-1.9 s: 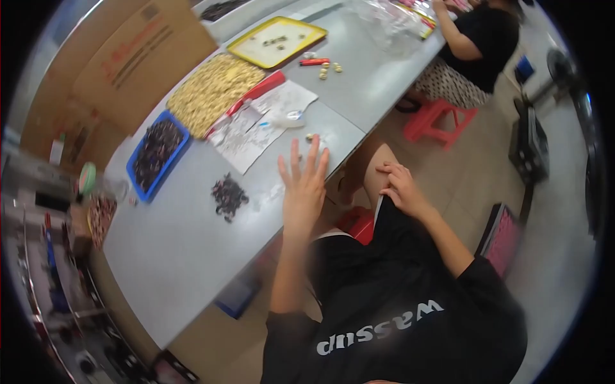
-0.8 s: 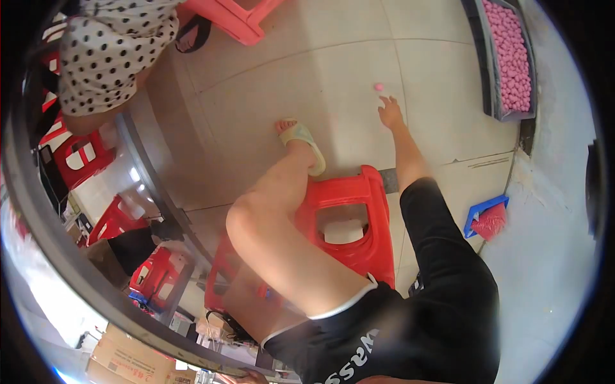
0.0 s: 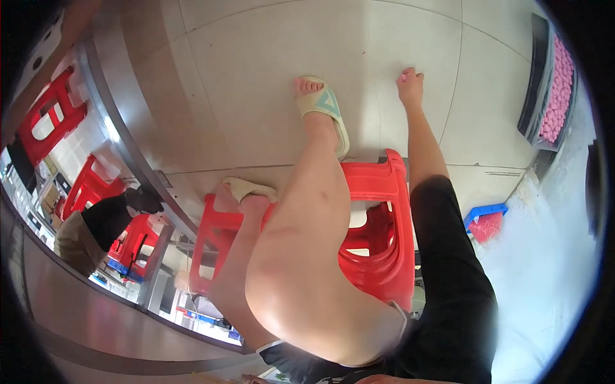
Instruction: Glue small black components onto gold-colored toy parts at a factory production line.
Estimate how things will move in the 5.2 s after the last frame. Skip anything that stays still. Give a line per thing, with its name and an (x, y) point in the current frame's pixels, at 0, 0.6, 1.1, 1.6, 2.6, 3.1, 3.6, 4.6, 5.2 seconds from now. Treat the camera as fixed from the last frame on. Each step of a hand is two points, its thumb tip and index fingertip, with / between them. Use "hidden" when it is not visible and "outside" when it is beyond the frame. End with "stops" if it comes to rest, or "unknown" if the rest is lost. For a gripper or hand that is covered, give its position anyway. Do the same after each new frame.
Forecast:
small pink ball-shaped toy part: (408, 73) outside hidden hidden hidden hidden hidden hidden hidden
glue bottle with blue nozzle: (198, 380) (198, 380) (198, 380) (198, 380) (198, 380) (198, 380) (198, 380) (186, 370) (165, 376)
small black curved component: hidden hidden hidden hidden hidden hidden hidden (235, 367) (200, 377)
left hand: (255, 375)/(244, 377) (245, 361)/(231, 367) (250, 356)/(231, 361) (251, 357)/(233, 360) unknown
right hand: (401, 78)/(405, 69) (400, 300)/(436, 260) unknown

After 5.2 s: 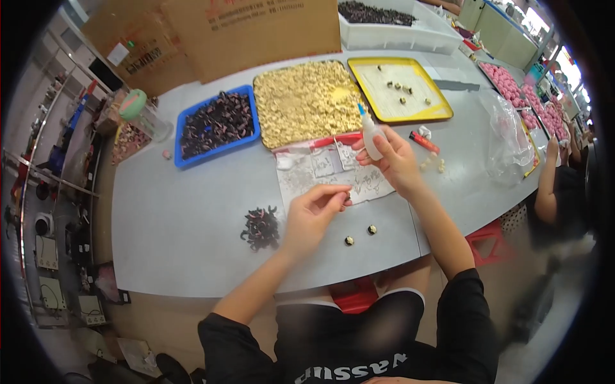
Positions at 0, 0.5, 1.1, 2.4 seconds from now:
glue bottle with blue nozzle: (371, 136) (383, 145) (377, 163) (376, 167)
small black curved component: (347, 197) (346, 201) (339, 214) (342, 220)
left hand: (344, 196)/(349, 187) (348, 211)/(346, 191) (348, 219)/(334, 201) (356, 229)/(337, 210)
right hand: (377, 131)/(362, 129) (397, 137)/(377, 135) (384, 141)/(364, 142) (376, 155)/(368, 150)

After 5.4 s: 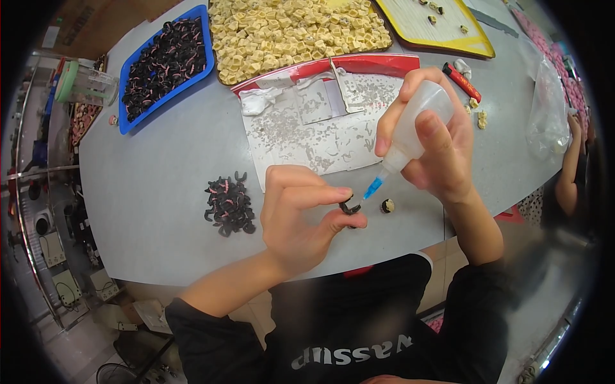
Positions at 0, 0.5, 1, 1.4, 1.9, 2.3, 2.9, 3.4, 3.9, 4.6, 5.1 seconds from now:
glue bottle with blue nozzle: hidden (418, 122) (415, 123) (419, 119) (436, 94) (442, 94) (412, 80) (396, 121) stops
small black curved component: hidden (351, 206) (350, 206) (349, 205) (344, 205) (346, 203) hidden hidden (327, 147) (373, 193) hidden
small pale gold toy part: hidden hidden hidden hidden hidden hidden (465, 121) (459, 119) (454, 118) (412, 183) hidden

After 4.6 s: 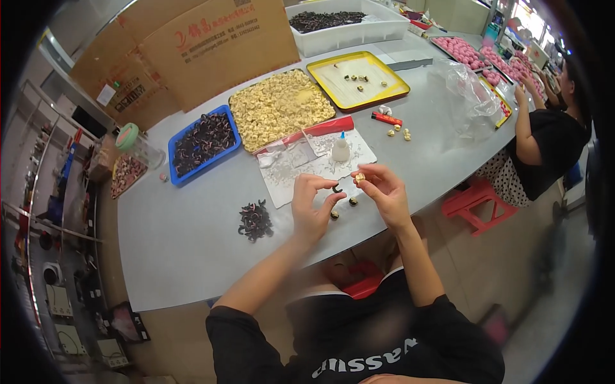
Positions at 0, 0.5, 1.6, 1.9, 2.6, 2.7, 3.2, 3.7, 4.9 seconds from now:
small black curved component: (336, 188) hidden (330, 192) (331, 189) (334, 193) (335, 192) (340, 196) (353, 213) (369, 261)
small pale gold toy part: (358, 178) hidden (339, 191) (338, 189) (340, 191) (340, 190) (345, 195) (357, 212) (374, 261)
left hand: (341, 193)/(333, 185) (336, 196)/(328, 190) (333, 197)/(325, 190) (337, 194)/(327, 186) (335, 199)/(333, 187) (336, 198)/(333, 183) (339, 201)/(339, 187) (353, 217)/(353, 202) (368, 264)/(370, 254)
right hand: (362, 184)/(360, 172) (358, 186)/(361, 176) (345, 192)/(341, 186) (345, 188)/(342, 184) (345, 190)/(343, 186) (346, 190)/(345, 186) (349, 193)/(354, 184) (360, 211)/(367, 194) (379, 265)/(383, 234)

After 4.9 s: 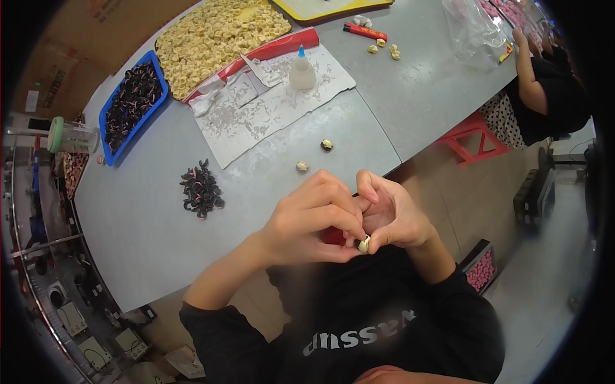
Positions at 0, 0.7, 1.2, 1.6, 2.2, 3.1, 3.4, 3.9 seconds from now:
small black curved component: (357, 244) (344, 220) (342, 219) (339, 225) (344, 220) (337, 156) stops
small pale gold toy part: (364, 245) (352, 220) (350, 219) (345, 225) (350, 221) (339, 153) stops
left hand: (355, 240)/(358, 235) (350, 239)/(348, 212) (343, 229)/(363, 198) (345, 234)/(370, 196) (359, 221)/(343, 215) (286, 146)/(241, 123) (257, 127)/(231, 114) (243, 144)/(232, 137)
right hand: (371, 251)/(374, 196) (356, 232)/(352, 205) (348, 224)/(344, 207) (346, 226)/(341, 211) (354, 226)/(355, 204) (345, 157)/(353, 151) (378, 185)/(383, 191) (331, 215)/(336, 214)

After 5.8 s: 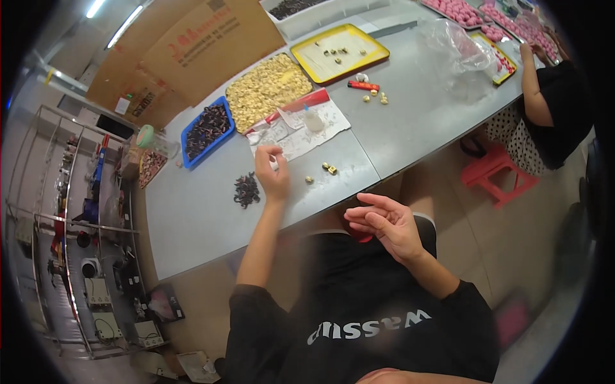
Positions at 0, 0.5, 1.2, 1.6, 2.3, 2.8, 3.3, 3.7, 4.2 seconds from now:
left hand: (279, 155)/(279, 153) (276, 155)/(278, 151) (283, 153)/(283, 152) (281, 153)/(281, 150) (268, 154)/(270, 149) (266, 153)/(269, 149) (270, 155)/(272, 151) (272, 156)/(274, 151) (273, 161)/(278, 156)
right hand: (373, 215)/(364, 204) (412, 183)/(410, 177) (395, 178)/(391, 178) (407, 189)/(408, 190) (306, 229)/(300, 223) (300, 233)/(293, 223) (313, 227)/(313, 210) (311, 218)/(314, 201) (317, 221)/(314, 207)

